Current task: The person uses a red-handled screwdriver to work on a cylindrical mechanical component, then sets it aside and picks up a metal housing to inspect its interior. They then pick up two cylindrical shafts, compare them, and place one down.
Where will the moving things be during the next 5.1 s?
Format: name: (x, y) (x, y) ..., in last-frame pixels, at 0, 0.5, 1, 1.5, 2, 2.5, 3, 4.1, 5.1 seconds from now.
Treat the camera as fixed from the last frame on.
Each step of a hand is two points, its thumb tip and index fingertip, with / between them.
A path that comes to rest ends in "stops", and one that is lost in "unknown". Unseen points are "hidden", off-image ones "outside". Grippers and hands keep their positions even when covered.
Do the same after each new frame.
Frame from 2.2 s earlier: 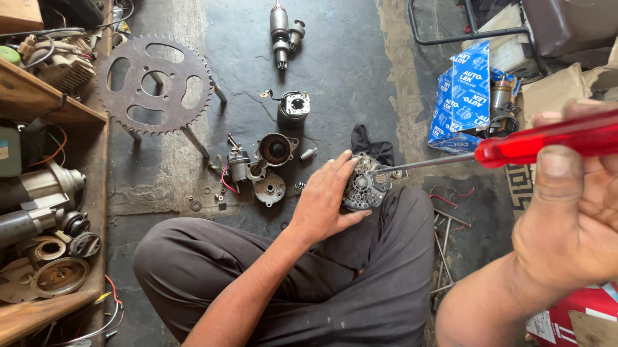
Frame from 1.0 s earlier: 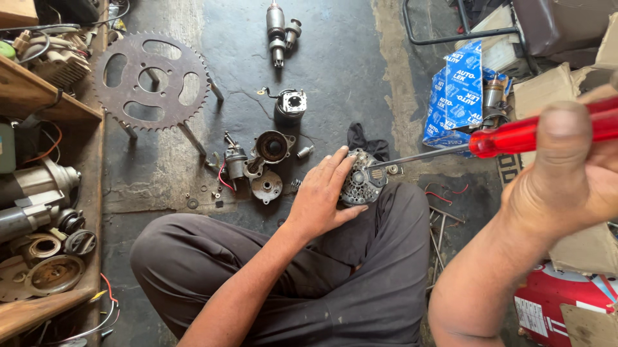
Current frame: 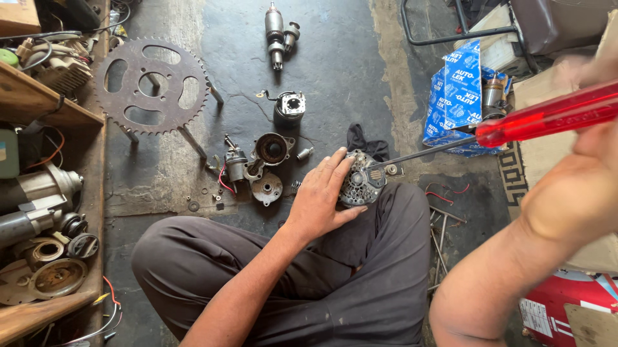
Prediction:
red-handled screwdriver: (497, 133) (488, 137) (489, 142) (492, 140) (490, 135) (487, 144) (487, 138) (492, 143) (493, 141)
left hand: (362, 209)/(349, 157) (362, 209)/(338, 148) (362, 209)/(340, 149) (362, 209)/(340, 150) (362, 209)/(341, 150) (363, 209)/(341, 150) (361, 211)/(331, 149) stops
right hand: (595, 109)/(579, 88) (590, 129)/(594, 83) (555, 110)/(582, 81) (564, 116)/(587, 92) (566, 118)/(571, 99) (552, 134)/(596, 102) (547, 128)/(586, 82) (551, 116)/(591, 87) (552, 105)/(606, 70)

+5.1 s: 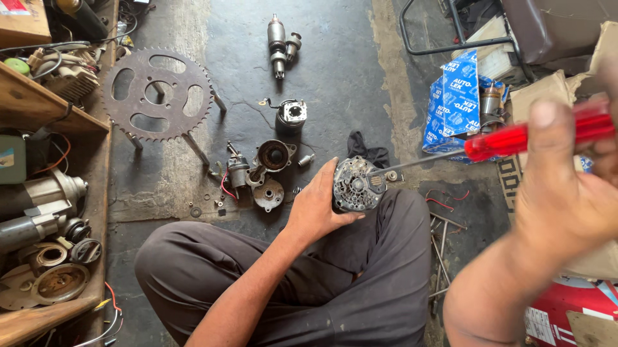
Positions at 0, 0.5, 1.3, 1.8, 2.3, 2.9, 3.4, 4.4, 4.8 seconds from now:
right hand: (547, 110)/(597, 77) (542, 107)/(572, 77) (557, 124)/(596, 72) (546, 112)/(598, 71) (537, 123)/(598, 77) (538, 129)/(594, 84) (539, 132)/(602, 75) (541, 126)/(580, 82) (543, 120)/(588, 85)

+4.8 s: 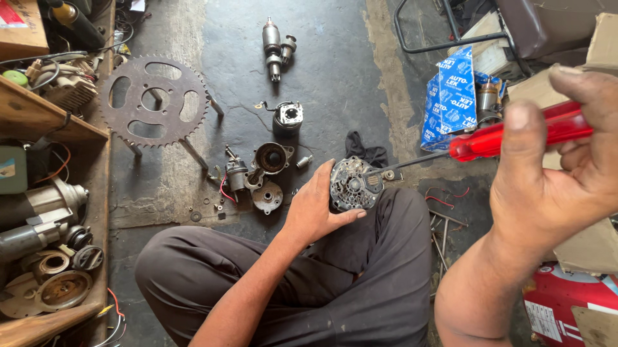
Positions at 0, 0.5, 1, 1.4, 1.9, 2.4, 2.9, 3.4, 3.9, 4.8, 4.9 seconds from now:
red-handled screwdriver: (476, 146) (479, 138) (471, 135) (465, 139) (421, 166) (438, 158) (480, 137) (513, 151) (482, 131) stops
right hand: (532, 117)/(576, 80) (527, 113)/(568, 82) (535, 119)/(557, 73) (522, 120)/(529, 94) (591, 127)/(537, 174) (595, 62)/(511, 124) (572, 105)/(523, 138) (573, 113)/(512, 148) (569, 72)/(495, 128) (596, 96)/(495, 125) (591, 123)/(488, 133)

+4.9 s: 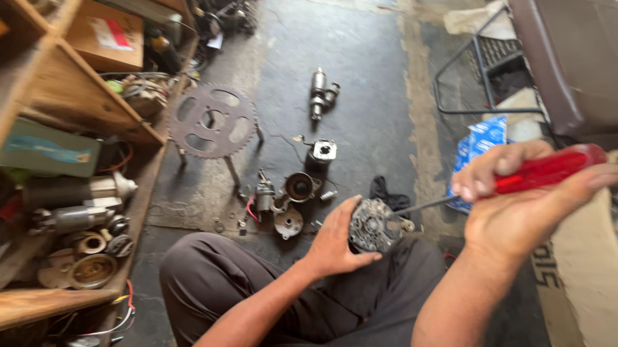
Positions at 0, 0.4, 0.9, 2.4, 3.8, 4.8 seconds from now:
red-handled screwdriver: (494, 186) hidden hidden hidden outside outside
alternator: (374, 227) (374, 227) (367, 215) (314, 240) (313, 237) (319, 238)
left hand: (378, 257)/(357, 195) (374, 258)/(352, 192) (378, 238)/(357, 197) (273, 228)/(311, 213) (271, 222)/(312, 205) (279, 224)/(320, 211)
right hand: (607, 200)/(508, 195) outside outside/(325, 341) (340, 285)/(349, 271) (334, 290)/(354, 267) (368, 266)/(354, 300)

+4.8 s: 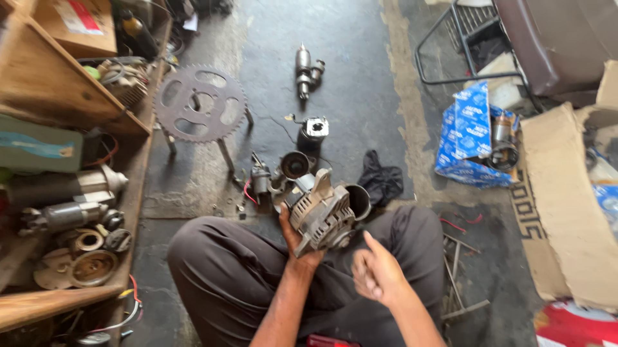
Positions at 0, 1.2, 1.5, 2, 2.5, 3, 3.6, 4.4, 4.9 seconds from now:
alternator: (320, 215) (323, 215) (326, 216) (328, 215) (328, 217) (336, 224) (345, 229) (181, 83) (188, 68)
left hand: (279, 205)/(318, 189) (284, 205)/(320, 192) (287, 204)/(320, 192) (290, 205)/(320, 192) (290, 205)/(320, 195) (296, 208)/(324, 200) (359, 242)/(324, 200) (212, 90)/(149, 77) (219, 58)/(154, 38)
right hand: (369, 237)/(358, 270) (346, 259)/(349, 248) (340, 259)/(372, 232) (343, 260)/(370, 236) (340, 256)/(368, 238) (378, 242)/(371, 237) (370, 259)/(369, 247) (369, 245)/(371, 240) (362, 245)/(363, 241)

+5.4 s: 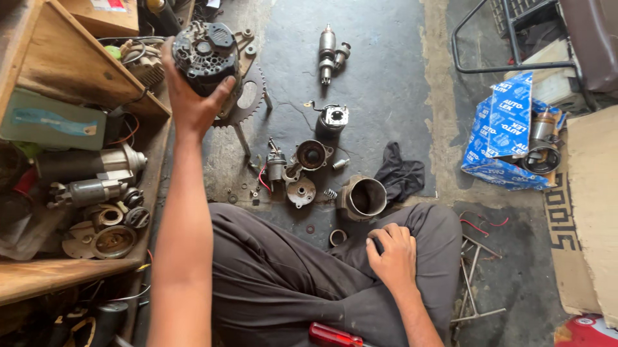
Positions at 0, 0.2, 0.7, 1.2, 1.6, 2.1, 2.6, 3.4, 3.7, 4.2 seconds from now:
metal housing with bearing: (308, 158) (308, 158) (313, 151) (385, 221) (357, 235) (356, 262) (349, 247) (399, 251) (415, 257) (403, 241)
left hand: (237, 70)/(162, 27) (249, 90)/(183, 68) (312, 163)/(300, 142) (365, 226)/(369, 183) (337, 175)/(353, 190) (340, 188)/(362, 208) (323, 180)/(348, 197) (395, 128)/(431, 198) (398, 136)/(438, 199) (391, 125)/(423, 183)
right hand: (368, 241)/(371, 236) (367, 242)/(370, 236) (365, 241)/(368, 236) (397, 246)/(401, 221) (374, 247)/(376, 232) (370, 249)/(362, 240) (352, 253)/(356, 237) (419, 208)/(417, 180) (428, 231)/(428, 203) (405, 228)/(410, 204)

